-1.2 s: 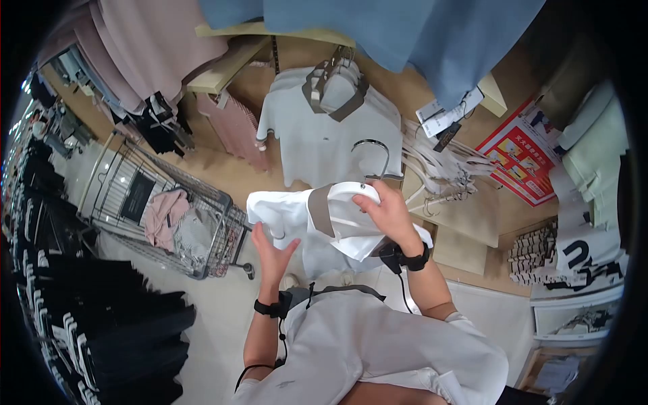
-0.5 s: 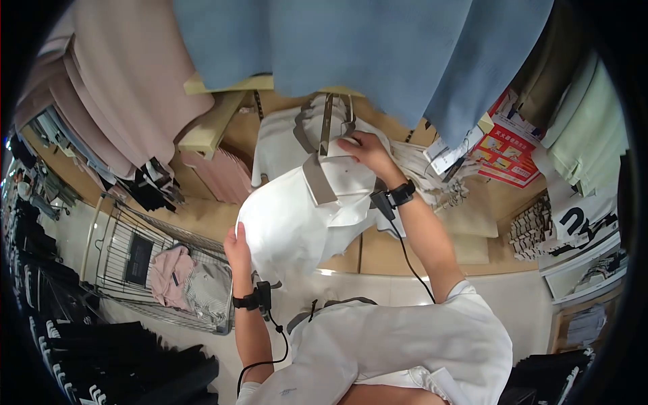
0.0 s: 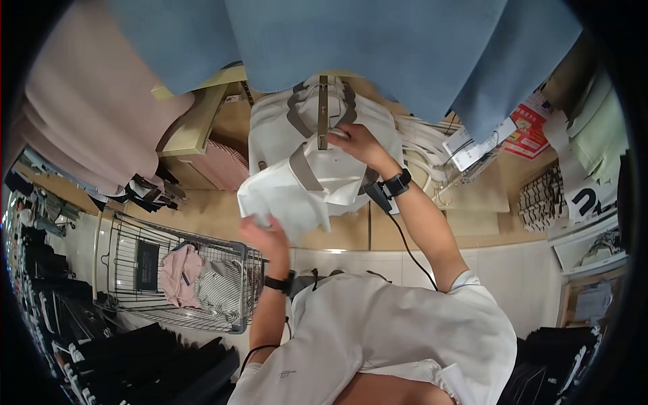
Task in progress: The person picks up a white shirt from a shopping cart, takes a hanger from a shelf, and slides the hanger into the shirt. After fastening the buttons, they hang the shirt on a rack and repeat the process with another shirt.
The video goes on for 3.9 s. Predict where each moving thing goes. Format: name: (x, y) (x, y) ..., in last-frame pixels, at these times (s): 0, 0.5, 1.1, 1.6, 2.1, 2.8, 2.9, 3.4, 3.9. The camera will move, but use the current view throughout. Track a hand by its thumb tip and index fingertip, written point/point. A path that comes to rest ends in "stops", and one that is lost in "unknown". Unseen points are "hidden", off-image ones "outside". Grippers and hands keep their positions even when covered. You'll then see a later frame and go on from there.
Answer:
white polo shirt with brown collar: (304, 190) (302, 180) (309, 181) (310, 185) (309, 180) stops
left hand: (272, 217)/(254, 214) (323, 195)/(313, 194) (301, 233)/(304, 224) (307, 230)/(309, 229) (307, 225)/(308, 221) (305, 224)/(304, 223) (300, 223)/(298, 225) (302, 225)/(300, 227) (313, 199)/(298, 196)
right hand: (327, 139)/(336, 141) (323, 141)/(327, 147) (313, 231)/(308, 210) (317, 234)/(313, 225) (319, 227)/(318, 220) (321, 222)/(320, 209) (325, 222)/(321, 208) (327, 217)/(320, 210) (325, 221)/(317, 214)

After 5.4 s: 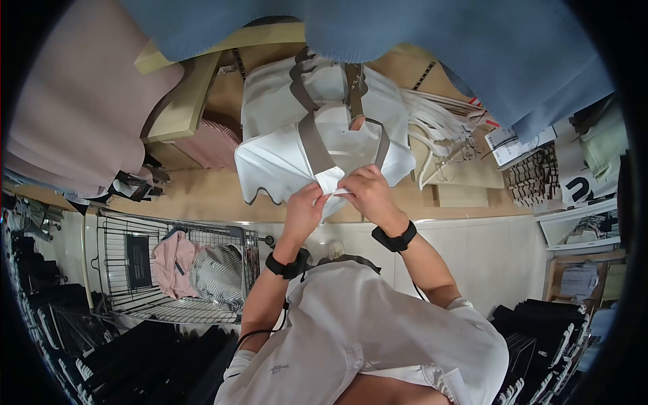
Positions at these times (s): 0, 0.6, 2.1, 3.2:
left hand: (328, 196)/(331, 185) (315, 188)/(307, 187) (330, 170)/(333, 166) (331, 177)/(334, 167)
right hand: (343, 195)/(344, 187) (360, 185)/(354, 179) (352, 175)/(351, 168) (347, 180)/(349, 168)

